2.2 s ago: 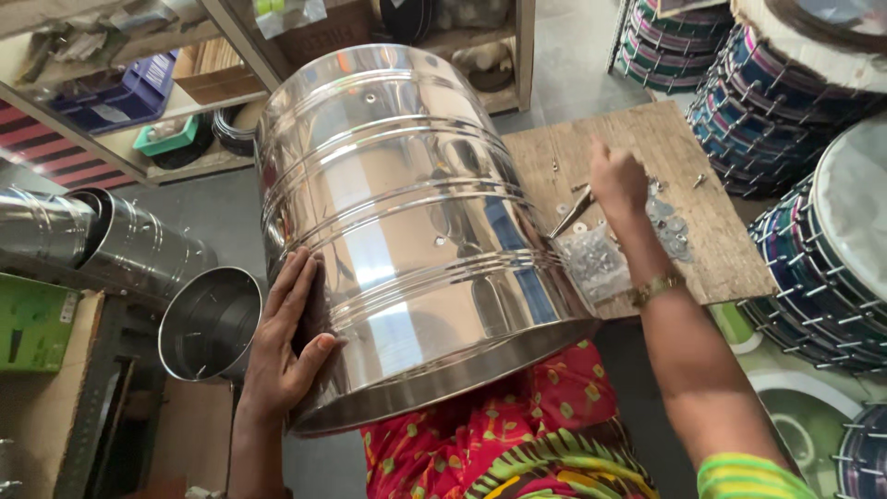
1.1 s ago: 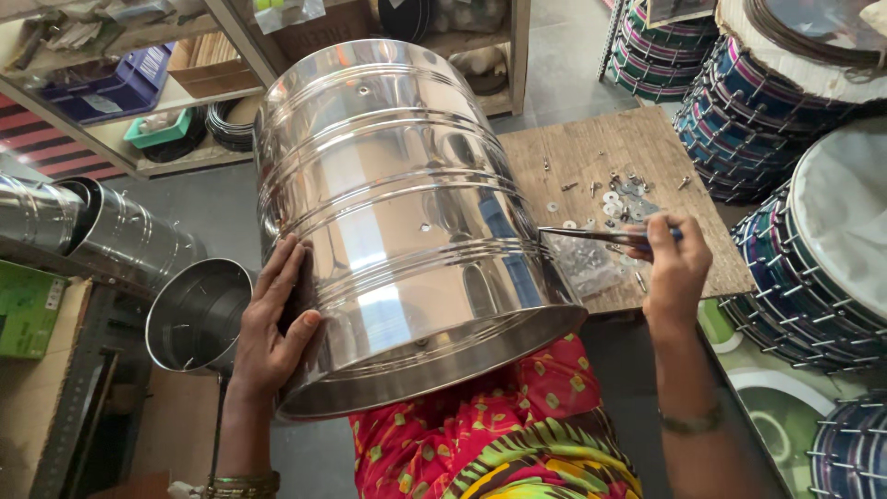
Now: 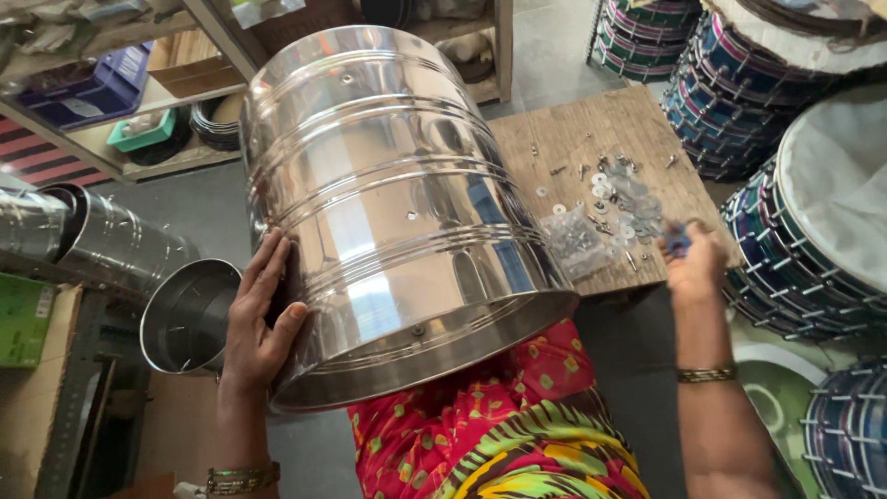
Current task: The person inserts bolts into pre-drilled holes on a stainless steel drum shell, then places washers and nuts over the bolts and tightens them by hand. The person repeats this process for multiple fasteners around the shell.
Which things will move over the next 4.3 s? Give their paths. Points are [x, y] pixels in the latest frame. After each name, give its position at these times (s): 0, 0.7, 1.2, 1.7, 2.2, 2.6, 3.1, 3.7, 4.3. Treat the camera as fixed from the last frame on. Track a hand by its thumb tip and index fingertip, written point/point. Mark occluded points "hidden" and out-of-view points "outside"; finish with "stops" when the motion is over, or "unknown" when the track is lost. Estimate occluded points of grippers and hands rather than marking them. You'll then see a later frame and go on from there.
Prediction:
stainless steel drum shell: [391, 211] [406, 175] [419, 171] [428, 170] [437, 168] [417, 176] [390, 209] [400, 217] [391, 221]
blue-handled scissors: [675, 241] [552, 222] [533, 224] [536, 229] [536, 229] [536, 229] hidden hidden hidden
left hand: [306, 302]/[285, 239] [310, 279]/[288, 231] [322, 273]/[306, 233] unknown
right hand: [691, 216]/[690, 216] [574, 240]/[575, 216] [542, 244]/[555, 219] [576, 268]/[575, 247] [669, 244]/[673, 235] [663, 234]/[664, 236] [584, 341]/[587, 334] [397, 306]/[391, 277] [440, 304]/[428, 281]

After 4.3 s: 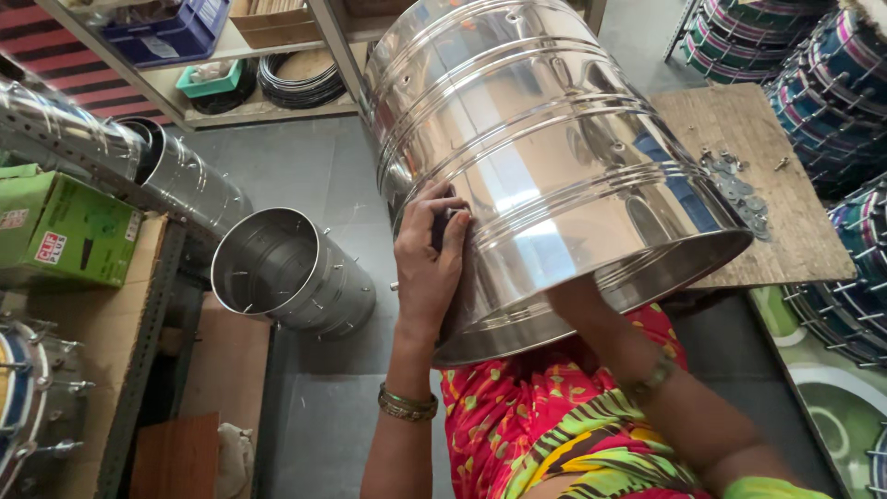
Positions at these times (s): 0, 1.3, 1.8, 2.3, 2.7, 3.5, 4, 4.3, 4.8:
stainless steel drum shell: [534, 173] [559, 174] [557, 181] [560, 171] [562, 167] stops
small chrome lug post: [450, 213] [461, 211] [461, 207] [463, 208] [467, 209] stops
left hand: [462, 214]/[457, 202] [459, 218]/[460, 201] [472, 210]/[462, 201] [476, 209]/[465, 202] [481, 209]/[467, 202] [486, 208]/[472, 202] stops
right hand: [541, 269]/[532, 245] [698, 324]/[703, 314] [588, 316]/[583, 311] [569, 232]/[547, 221] [561, 233]/[540, 225] [551, 235]/[531, 228] [545, 235]/[525, 231] stops

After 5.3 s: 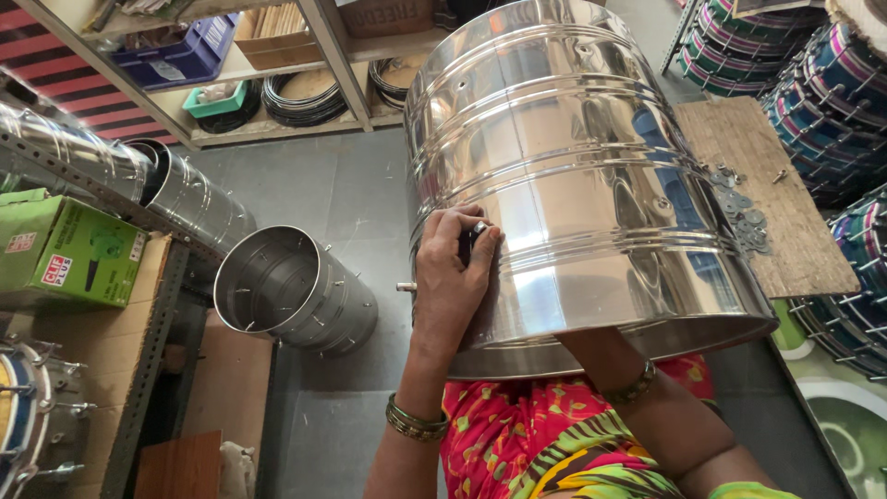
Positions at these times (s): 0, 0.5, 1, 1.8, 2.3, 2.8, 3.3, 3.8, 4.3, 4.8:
stainless steel drum shell: [571, 183] [570, 183] [574, 191] [572, 180] [543, 179] [485, 189] [507, 205] [535, 196] [561, 194] [555, 195]
small chrome lug post: [480, 229] [480, 227] [474, 228] [448, 232] [417, 226] [357, 264] [369, 268] [404, 246] [427, 242] [444, 238]
flat round washer: hidden hidden hidden hidden hidden hidden hidden [753, 246] [629, 360] hidden
left hand: [495, 230]/[480, 225] [495, 229]/[479, 223] [489, 229]/[478, 225] [463, 232]/[453, 231] [424, 223]/[420, 224] [370, 258]/[364, 260] [377, 265]/[373, 268] [411, 242]/[407, 244] [440, 239]/[434, 239] [456, 236]/[444, 239]
right hand: [547, 250]/[527, 251] [550, 250]/[530, 253] [528, 253]/[511, 259] [567, 353]/[560, 363] [726, 331]/[718, 338] [730, 236]/[733, 236] [708, 232]/[719, 240] [764, 243]/[757, 253] [639, 360]/[631, 375] [513, 281]/[508, 279]

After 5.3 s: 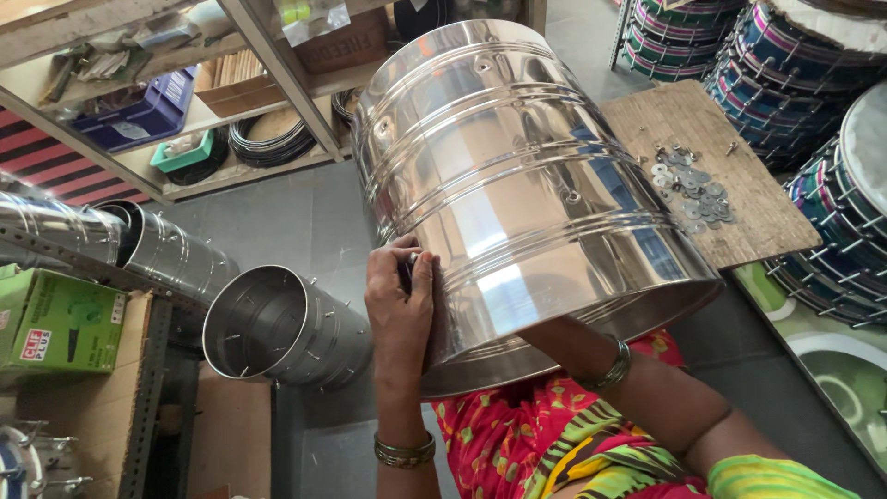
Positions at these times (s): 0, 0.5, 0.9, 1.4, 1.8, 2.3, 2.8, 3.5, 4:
left hand: [426, 254]/[415, 259] [428, 257]/[419, 257] [431, 257]/[422, 256] [427, 255]/[415, 256] [430, 255]/[418, 254] [418, 257]/[408, 250] [422, 260]/[416, 258] [399, 287]/[382, 275] [477, 346]/[468, 325]
right hand: [478, 279]/[472, 277] [476, 276]/[470, 272] [473, 276]/[468, 272] [476, 277]/[471, 272] [477, 277]/[471, 271] [474, 290]/[468, 284] [470, 296]/[463, 290] [484, 274]/[477, 266] [486, 271]/[479, 262]

